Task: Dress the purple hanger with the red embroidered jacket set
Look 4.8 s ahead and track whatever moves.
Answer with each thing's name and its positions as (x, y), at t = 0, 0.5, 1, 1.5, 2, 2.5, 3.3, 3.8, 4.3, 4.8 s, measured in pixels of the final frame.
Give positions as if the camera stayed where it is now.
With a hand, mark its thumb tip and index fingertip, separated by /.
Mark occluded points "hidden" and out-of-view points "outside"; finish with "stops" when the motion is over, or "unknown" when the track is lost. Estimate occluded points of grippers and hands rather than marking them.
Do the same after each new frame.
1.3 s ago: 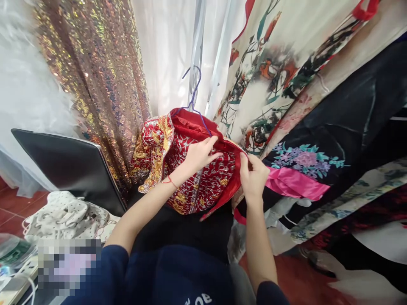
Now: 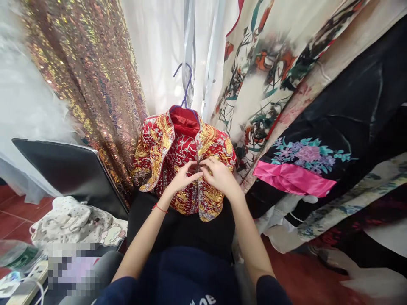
red and gold embroidered jacket: (200, 157) (189, 161) (186, 160) (186, 158) (186, 160) (188, 153) (188, 161) (190, 159) (194, 156) (193, 155)
left hand: (201, 171)/(200, 165) (193, 170)/(194, 171) (182, 158)/(182, 162) (182, 183)/(183, 184) (173, 173)/(172, 175) (161, 183)/(155, 184) (151, 195)/(151, 206) (193, 186)/(193, 188) (184, 188)/(182, 189) (175, 196)/(175, 197)
right hand: (202, 166)/(199, 168) (220, 136)/(218, 146) (212, 148)/(222, 152) (228, 148)/(229, 155) (220, 158)/(226, 160) (169, 159)/(175, 156) (157, 133)/(159, 123) (188, 142)/(188, 132) (185, 192)/(185, 194) (191, 198)/(189, 199)

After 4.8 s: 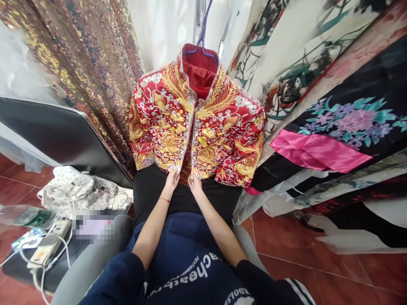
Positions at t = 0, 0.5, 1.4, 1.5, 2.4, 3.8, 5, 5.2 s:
left hand: (178, 168)/(177, 169) (182, 174)/(181, 173) (181, 172)/(179, 172) (181, 172)/(179, 172) (180, 173)/(179, 172) (184, 175)/(183, 173) (182, 176)/(179, 177) (182, 177)/(180, 177)
right hand: (193, 171)/(192, 171) (182, 176)/(184, 175) (189, 171)/(186, 174) (190, 171)/(186, 173) (190, 174)/(189, 175) (184, 177)/(187, 177) (179, 177)/(180, 181) (181, 177)/(181, 181)

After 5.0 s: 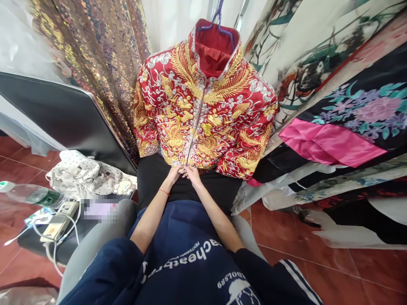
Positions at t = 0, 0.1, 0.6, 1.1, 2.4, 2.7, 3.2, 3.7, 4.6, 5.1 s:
red and gold embroidered jacket: (203, 108) (204, 107) (204, 110) (202, 112) (200, 120) (198, 122) (195, 117) (198, 111) (196, 121) (206, 105)
left hand: (185, 165)/(182, 166) (185, 166)/(182, 166) (185, 165)/(184, 163) (184, 164)/(183, 164) (190, 148)/(188, 149) (190, 108)/(191, 91) (167, 65)/(161, 56) (162, 47)/(157, 58) (164, 63)/(157, 69) (170, 71)/(163, 71)
right hand: (182, 165)/(183, 170) (184, 166)/(184, 170) (184, 159)/(185, 160) (190, 136)/(188, 140) (197, 85)/(189, 92) (196, 90)/(190, 101) (246, 77)/(251, 70) (248, 59)/(248, 73) (249, 73)/(250, 83) (203, 100)/(202, 115)

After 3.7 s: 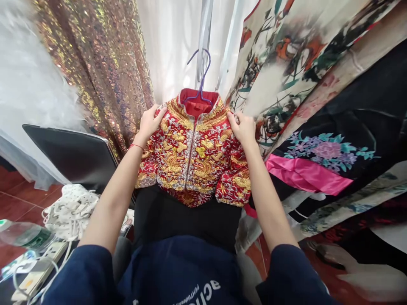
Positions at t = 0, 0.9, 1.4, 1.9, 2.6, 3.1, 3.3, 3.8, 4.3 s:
red and gold embroidered jacket: (194, 148) (193, 157) (201, 144) (203, 145) (200, 144) (197, 148) (197, 147) (195, 151) (197, 154)
left hand: (166, 108)/(163, 113) (167, 118)/(162, 121) (171, 122)/(166, 121) (172, 125)/(167, 123) (170, 128)/(167, 124) (170, 129)/(167, 124) (170, 129)/(167, 123) (169, 131)/(166, 124) (179, 133)/(173, 132)
right hand: (228, 113)/(231, 121) (231, 121)/(234, 127) (198, 140)/(198, 151) (197, 145)/(202, 151) (199, 149)/(198, 152) (196, 132)/(193, 144) (196, 129)/(192, 140) (204, 128)/(195, 138) (197, 136)/(195, 147)

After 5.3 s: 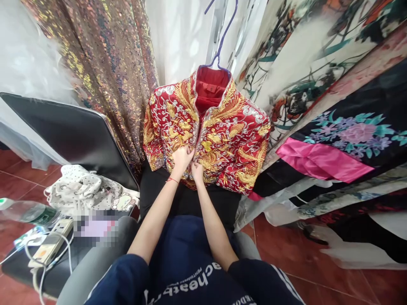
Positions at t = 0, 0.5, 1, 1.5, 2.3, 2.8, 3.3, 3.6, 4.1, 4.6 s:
red and gold embroidered jacket: (205, 134) (207, 134) (210, 136) (211, 137) (225, 142) (226, 150) (240, 176) (275, 175) (218, 178) (198, 196)
purple wire hanger: (218, 58) (218, 58) (218, 58) (218, 58) (218, 58) (212, 54) (209, 55) (207, 60) (204, 67) (204, 67)
red embroidered skirt: hidden (189, 151) (189, 151) (189, 151) (189, 151) (185, 145) (197, 149) (200, 143) (190, 127) (190, 127)
left hand: (193, 150)/(189, 155) (182, 164)/(181, 164) (178, 133)/(172, 130) (164, 122)/(160, 124) (159, 82)/(161, 74) (225, 90)/(228, 87) (228, 99)/(222, 94) (230, 95)/(230, 93) (207, 192)/(205, 177) (175, 189)/(167, 191)
right hand: (192, 162)/(190, 169) (186, 174)/(188, 174) (226, 109)/(223, 107) (222, 92)/(226, 104) (225, 95)/(226, 105) (226, 105)/(229, 112) (255, 145)/(256, 159) (350, 154)/(313, 171) (199, 167)/(200, 154) (217, 167)/(215, 146)

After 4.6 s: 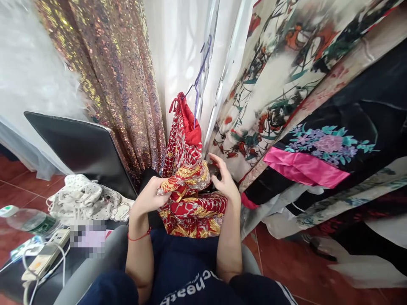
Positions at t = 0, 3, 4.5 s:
red and gold embroidered jacket: (192, 202) (87, 138) (79, 143)
left hand: (171, 194)/(163, 196) (58, 134)/(49, 136) (105, 129)/(103, 129)
right hand: (211, 175)/(208, 156) (118, 135)/(103, 125) (186, 116)/(194, 96)

